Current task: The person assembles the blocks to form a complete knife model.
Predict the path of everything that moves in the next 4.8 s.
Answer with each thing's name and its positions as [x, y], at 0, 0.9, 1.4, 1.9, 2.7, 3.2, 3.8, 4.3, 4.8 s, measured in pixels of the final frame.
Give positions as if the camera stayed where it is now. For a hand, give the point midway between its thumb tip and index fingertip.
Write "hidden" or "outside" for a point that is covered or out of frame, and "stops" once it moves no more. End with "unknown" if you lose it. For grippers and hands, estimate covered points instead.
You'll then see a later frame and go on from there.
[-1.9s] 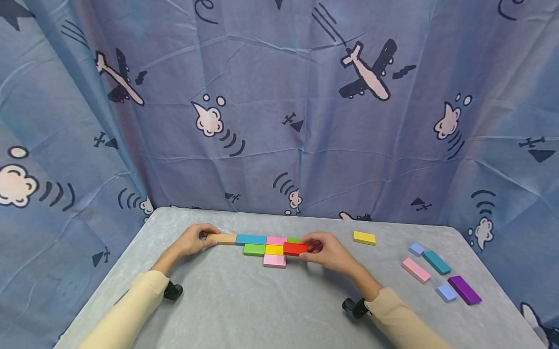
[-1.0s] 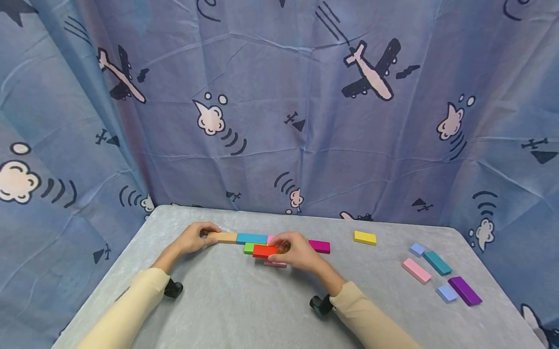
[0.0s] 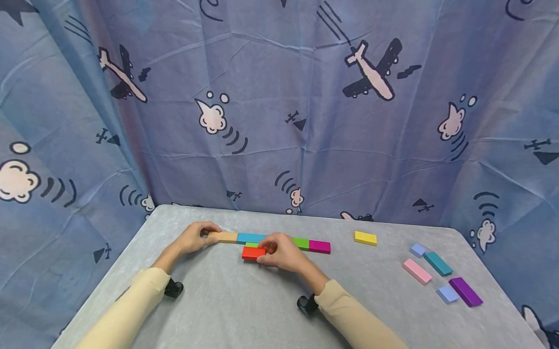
right hand: [267, 255] [266, 255] [266, 257] [267, 257] [280, 248] [311, 248] [360, 252] [379, 241] [372, 235]

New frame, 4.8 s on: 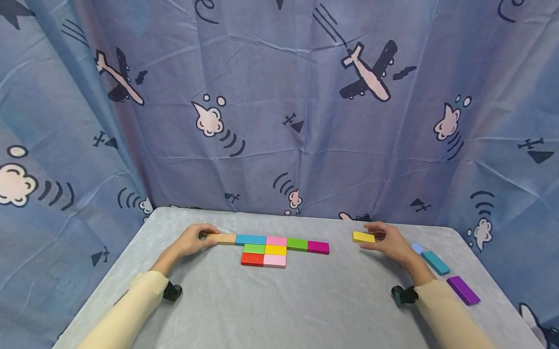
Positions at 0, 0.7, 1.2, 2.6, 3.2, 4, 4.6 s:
yellow rectangular block: [364, 238] [364, 238] [364, 240] [332, 257] [303, 264] [268, 265] [257, 267]
right hand: [370, 235] [373, 239] [372, 241] [342, 258] [313, 265] [279, 268] [268, 269]

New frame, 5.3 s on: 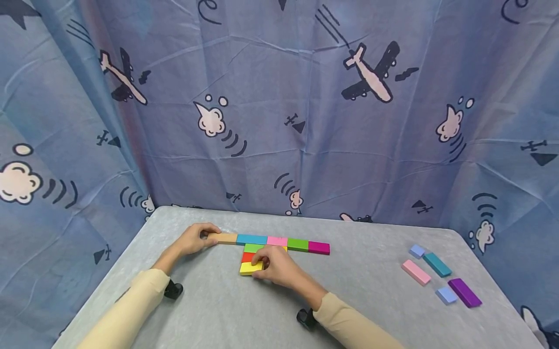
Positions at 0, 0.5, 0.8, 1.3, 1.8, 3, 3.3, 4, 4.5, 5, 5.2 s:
right hand: [262, 270] [262, 271] [262, 272] [262, 272] [261, 271] [276, 262] [306, 264] [385, 272] [417, 263] [428, 267] [425, 269]

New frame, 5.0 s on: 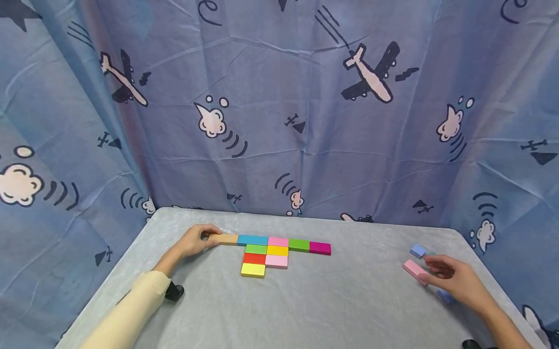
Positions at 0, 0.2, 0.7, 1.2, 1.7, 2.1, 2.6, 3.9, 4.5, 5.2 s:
light pink rectangular block: [417, 271] [417, 271] [417, 271] [404, 263] [378, 261] [360, 261] [337, 262] [280, 274] stops
right hand: [429, 267] [427, 269] [425, 272] [411, 265] [387, 261] [369, 262] [346, 263] [290, 275] [286, 275] [291, 274]

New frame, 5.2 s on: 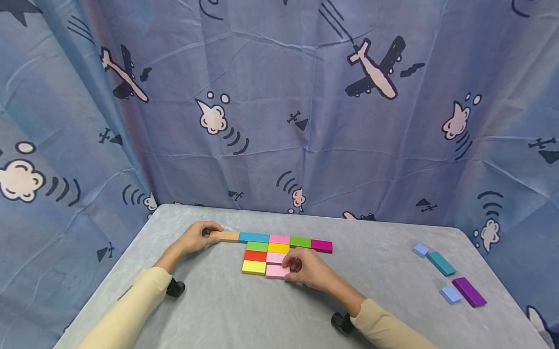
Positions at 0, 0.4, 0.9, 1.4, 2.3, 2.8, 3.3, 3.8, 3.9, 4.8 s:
teal rectangular block: [441, 263] [441, 263] [441, 263] [441, 263] [441, 263] [441, 263] [441, 263] [441, 263] [441, 263] [410, 252]
right hand: [292, 273] [293, 272] [293, 271] [327, 266] [399, 269] [439, 262] [450, 259] [446, 261] [447, 262] [418, 251]

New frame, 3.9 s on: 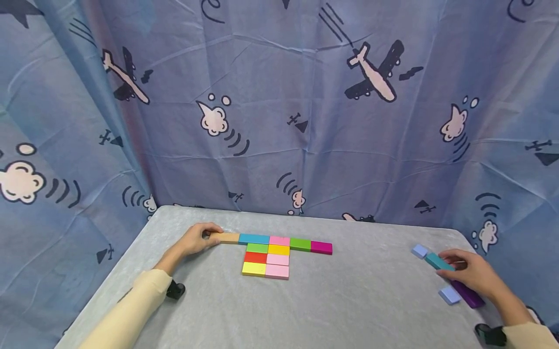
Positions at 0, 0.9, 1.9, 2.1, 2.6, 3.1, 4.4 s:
teal rectangular block: [440, 264] [409, 252] [334, 250] [319, 253] [304, 254] stops
right hand: [446, 263] [417, 252] [343, 253] [328, 255] [314, 255] [311, 255] [328, 252]

